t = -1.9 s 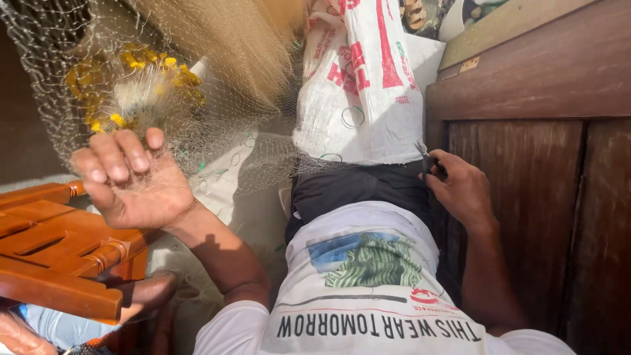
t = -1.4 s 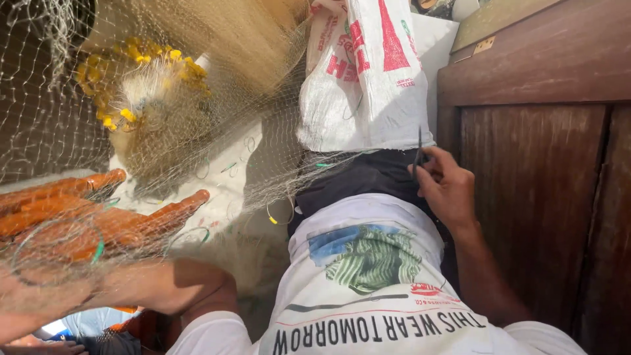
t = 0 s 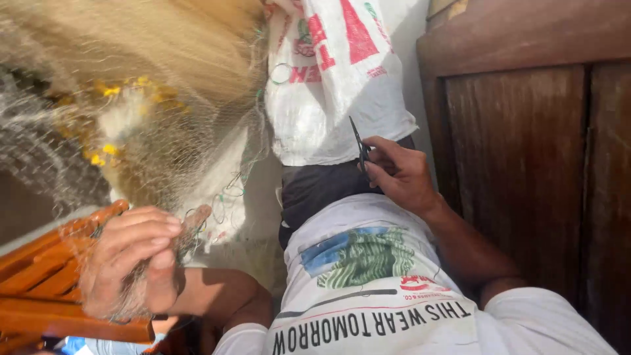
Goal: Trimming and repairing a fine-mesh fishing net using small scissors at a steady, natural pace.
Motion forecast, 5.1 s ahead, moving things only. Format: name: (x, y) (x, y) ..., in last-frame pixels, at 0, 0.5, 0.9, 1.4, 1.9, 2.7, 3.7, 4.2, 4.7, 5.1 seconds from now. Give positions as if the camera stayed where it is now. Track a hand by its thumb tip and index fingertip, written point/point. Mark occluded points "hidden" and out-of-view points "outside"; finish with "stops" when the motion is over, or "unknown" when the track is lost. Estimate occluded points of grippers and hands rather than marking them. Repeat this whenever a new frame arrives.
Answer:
small black-handled scissors: (361, 148) (413, 181) (449, 159) (522, 160) (596, 137) (585, 107) (528, 115) stops
fine-mesh tan fishing net: (148, 108) (194, 99) (182, 91) (212, 80) (204, 84) (196, 81) (133, 119) (110, 173) (98, 171) (40, 163)
left hand: (163, 257)/(156, 245) (179, 231)/(173, 221) (142, 247)/(135, 234) (147, 221)/(146, 208) (149, 220)/(146, 213) (157, 220)/(152, 213) (152, 224)/(149, 215) (102, 251)/(102, 244) (60, 272)/(67, 265) (54, 279)/(56, 270)
right hand: (369, 170)/(366, 143) (421, 191)/(422, 167) (448, 166)/(450, 155) (552, 176)/(527, 166) (595, 147)/(614, 145) (608, 135)/(603, 133) (567, 113)/(587, 97) unknown

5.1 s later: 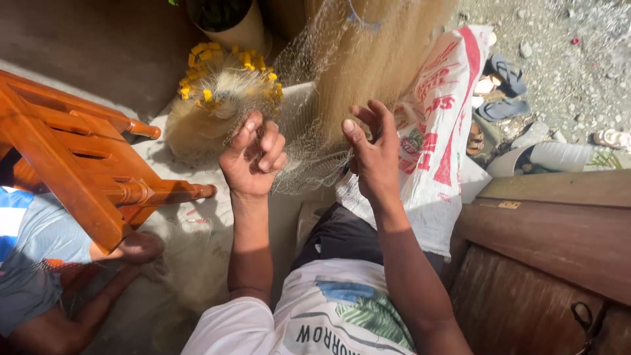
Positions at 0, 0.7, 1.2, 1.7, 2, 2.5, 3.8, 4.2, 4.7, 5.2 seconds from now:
fine-mesh tan fishing net: (340, 84) (347, 77) (360, 83) (381, 86) (364, 88) (367, 87) (355, 85) (332, 84) (337, 85) (324, 93)
slim dark netting needle: hidden hidden hidden (560, 174) (565, 164) (554, 152) (391, 125) (391, 134) (380, 140) (370, 150)
left hand: (248, 135)/(251, 131) (297, 126)/(316, 129) (302, 98)/(317, 84) (324, 105)/(372, 80) (346, 90)/(355, 84) (335, 82)/(346, 80) (306, 114)/(318, 117) (295, 101)/(274, 119) (299, 95)/(308, 76) (304, 120)/(322, 99)
right hand: (348, 127)/(368, 102) (362, 115)/(382, 85) (493, 155)/(492, 150) (532, 143)/(527, 143) (529, 133)/(530, 128) (514, 131)/(515, 129) (354, 121)/(347, 101) (347, 127)/(355, 127) (338, 127)/(352, 130) (328, 135)/(348, 109)

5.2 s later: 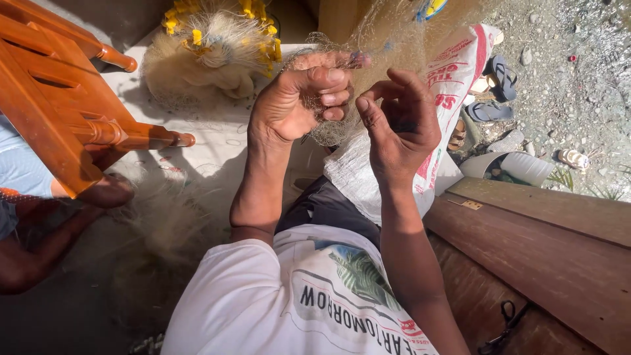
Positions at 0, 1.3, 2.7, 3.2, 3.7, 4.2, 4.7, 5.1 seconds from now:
fine-mesh tan fishing net: (365, 49) (351, 48) (397, 45) (369, 47) (374, 52) (372, 59) (387, 61) (395, 66)
slim dark netting needle: (404, 125) (394, 80) (548, 62) (442, 76) (450, 81) (458, 85) (489, 80) (487, 80)
left hand: (335, 77)/(358, 57) (336, 52)/(332, 39) outside (322, 2)/outside (315, 15)/(330, 24) (324, 22)/(345, 31) (325, 13)/(357, 13) (373, 51)/(361, 37)
right hand: (358, 101)/(392, 74) (348, 71)/(385, 24) (499, 47)/(523, 1) (386, 49)/(392, 14) (427, 59)/(414, 41) (406, 60)/(408, 57) (437, 56)/(439, 47) (435, 55)/(439, 46)

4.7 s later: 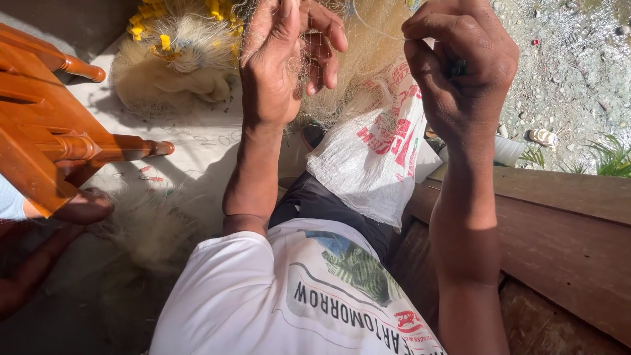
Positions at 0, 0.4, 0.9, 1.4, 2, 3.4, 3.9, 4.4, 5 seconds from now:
fine-mesh tan fishing net: (355, 54) (364, 58) (367, 61) (367, 63) (363, 70) (335, 68) (327, 72) (321, 75) (321, 76)
slim dark netting needle: (456, 68) (454, 68) (456, 69) (456, 71) (455, 76) (459, 90) (540, 112) (433, 66) (411, 71)
left hand: (287, 8)/(320, 7) (340, 46)/(326, 31) (346, 44)/(347, 39) (349, 57)/(339, 49) (347, 59)/(341, 58) (358, 82)/(358, 65) (356, 85)/(356, 72) (352, 80)/(358, 70) (350, 77)/(360, 70)
right hand: (405, 46)/(406, 37) (403, 46)/(405, 36) (406, 46)/(407, 37) (403, 45)/(408, 39) (402, 52)/(410, 45) (414, 70)/(434, 49) (595, 117)/(598, 93) (415, 70)/(410, 33) (434, 65)/(416, 56)

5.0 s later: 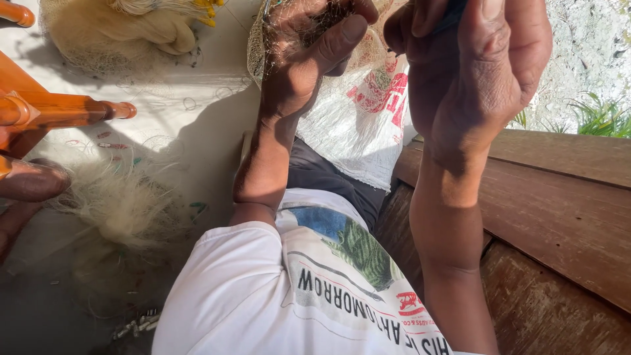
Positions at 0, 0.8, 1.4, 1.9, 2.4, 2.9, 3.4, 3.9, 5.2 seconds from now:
fine-mesh tan fishing net: (320, 25) (322, 25) (315, 28) (311, 28) (302, 28) (296, 29) (300, 25) (302, 23) (311, 32)
slim dark netting needle: (451, 17) (459, 25) hidden hidden hidden (362, 27) (361, 17) (370, 13) (403, 84)
left hand: (358, 26)/(369, 17) (356, 29)/(361, 29) (314, 77)/(354, 39) (346, 36)/(350, 19) (344, 29)/(343, 26) (337, 37)/(335, 25) (347, 31)/(341, 18) (355, 34)/(356, 25) (363, 29)/(358, 15)
right hand: (483, 8)/outside (505, 10)/outside (609, 23)/(582, 36) unknown

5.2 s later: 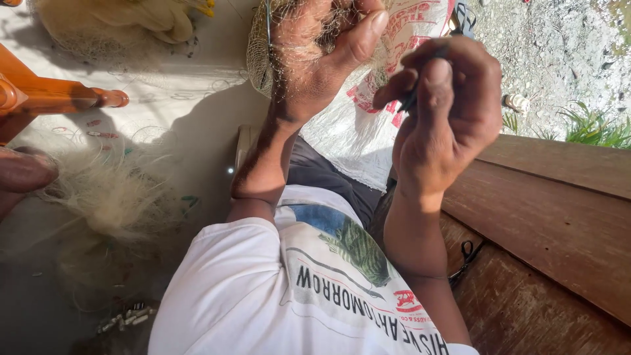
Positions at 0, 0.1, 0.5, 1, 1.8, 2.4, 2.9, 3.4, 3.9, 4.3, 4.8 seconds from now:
fine-mesh tan fishing net: (325, 28) (330, 26) (329, 31) (327, 26) (368, 39) (364, 43) (355, 39) (355, 40) (349, 44) stops
slim dark netting needle: (419, 87) (414, 48) (415, 47) (416, 48) (432, 51) (443, 47) (418, 44) (419, 43) (413, 47) (412, 50) (403, 71)
left hand: (379, 27)/(375, 13) (379, 28)/(376, 13) (374, 32)/(367, 7) (374, 28)/(370, 13) (364, 17)/(360, 31) outside/(320, 40) (331, 7)/(312, 37) (324, 14)/(299, 24) (325, 14)/(303, 33) (329, 20)/(318, 28) (334, 22)/(334, 28)
right hand: (438, 72)/(434, 54) (417, 48)/(416, 26) (393, 24)/outside (425, 48)/outside (444, 50)/(444, 22) (465, 46)/(456, 28) (445, 32)/(437, 18) (442, 35)/(438, 18) (435, 40)/(429, 22) (434, 43)/(431, 23) (413, 65)/(448, 8)

